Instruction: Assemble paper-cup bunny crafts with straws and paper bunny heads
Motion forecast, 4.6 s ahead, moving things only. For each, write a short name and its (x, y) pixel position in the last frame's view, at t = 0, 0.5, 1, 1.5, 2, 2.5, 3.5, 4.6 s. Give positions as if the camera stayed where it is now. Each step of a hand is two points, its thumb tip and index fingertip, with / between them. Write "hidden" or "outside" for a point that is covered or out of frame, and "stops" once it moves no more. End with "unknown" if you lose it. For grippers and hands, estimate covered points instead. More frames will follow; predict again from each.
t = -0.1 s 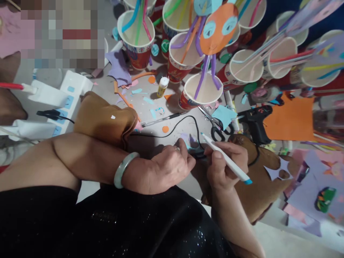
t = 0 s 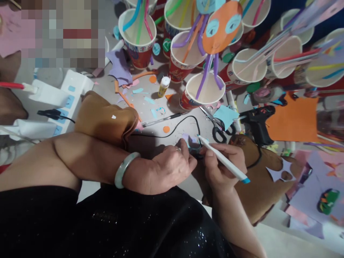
white marker with blue end: (224, 160) (212, 154) (208, 153) (207, 152) (208, 153) (212, 154) stops
right hand: (207, 149)/(209, 144) (196, 146)/(199, 144) (195, 146)/(196, 143) (194, 145)/(195, 143) (194, 146)/(196, 145) (197, 145)/(197, 145) stops

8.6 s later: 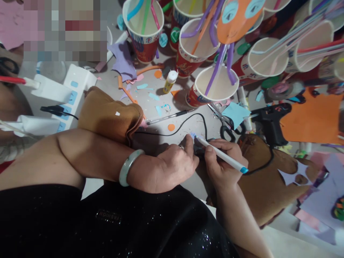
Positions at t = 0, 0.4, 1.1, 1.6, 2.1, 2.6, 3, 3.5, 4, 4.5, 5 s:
white marker with blue end: (220, 154) (221, 154) (222, 154) (221, 154) (221, 154) (229, 156) (237, 159) (239, 160) (239, 160) (233, 158) (229, 158)
right hand: (206, 145)/(207, 144) (207, 145)/(207, 144) (208, 144)/(209, 143) (206, 144)/(209, 143) (206, 144)/(208, 143) (212, 145)/(214, 144) (218, 146)/(219, 150) (220, 146)/(221, 149) (219, 146)/(221, 148) (215, 146)/(216, 148) (213, 147)/(213, 148)

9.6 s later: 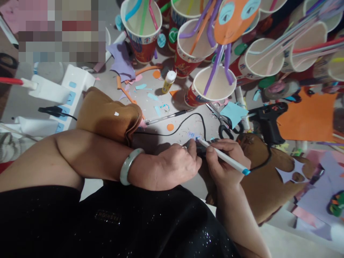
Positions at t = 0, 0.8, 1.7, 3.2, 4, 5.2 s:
white marker with blue end: (223, 156) (223, 157) (227, 157) (214, 155) (216, 154) (255, 156)
left hand: (191, 160)/(192, 151) (191, 159)/(193, 151) (190, 159)/(189, 152) (188, 156)/(192, 146) (187, 155)/(193, 145) (191, 162)/(189, 161)
right hand: (207, 146)/(209, 146) (207, 147)/(209, 147) (210, 146)/(213, 145) (200, 146)/(201, 146) (203, 146)/(204, 145) unknown

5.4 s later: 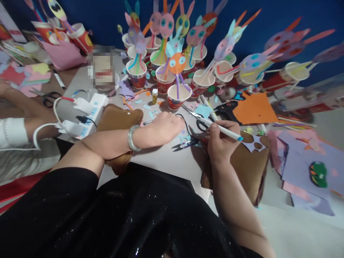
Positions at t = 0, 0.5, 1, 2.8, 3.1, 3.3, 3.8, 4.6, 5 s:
white marker with blue end: (223, 130) (223, 128) (217, 129) (223, 135) (223, 136) (222, 134) (221, 136) (215, 136) (218, 137)
white marker cap: hidden hidden (175, 123) (233, 116) (233, 116) (232, 116) (229, 116) (224, 118) (223, 120)
left hand: (172, 124)/(173, 128) (159, 115)/(165, 109) (169, 127)/(170, 124) (145, 105)/(142, 112) (137, 92)/(136, 108) (130, 85)/(127, 107) (99, 71)/(108, 104) (123, 99)/(120, 98) (121, 95)/(119, 97)
right hand: (213, 122)/(213, 123) (213, 121)/(215, 124) (211, 124)/(213, 128) (207, 136)/(204, 132) (207, 137)/(203, 133) (206, 136)/(203, 132) (204, 138)/(201, 134) (201, 138)/(198, 135) (206, 137)/(202, 129)

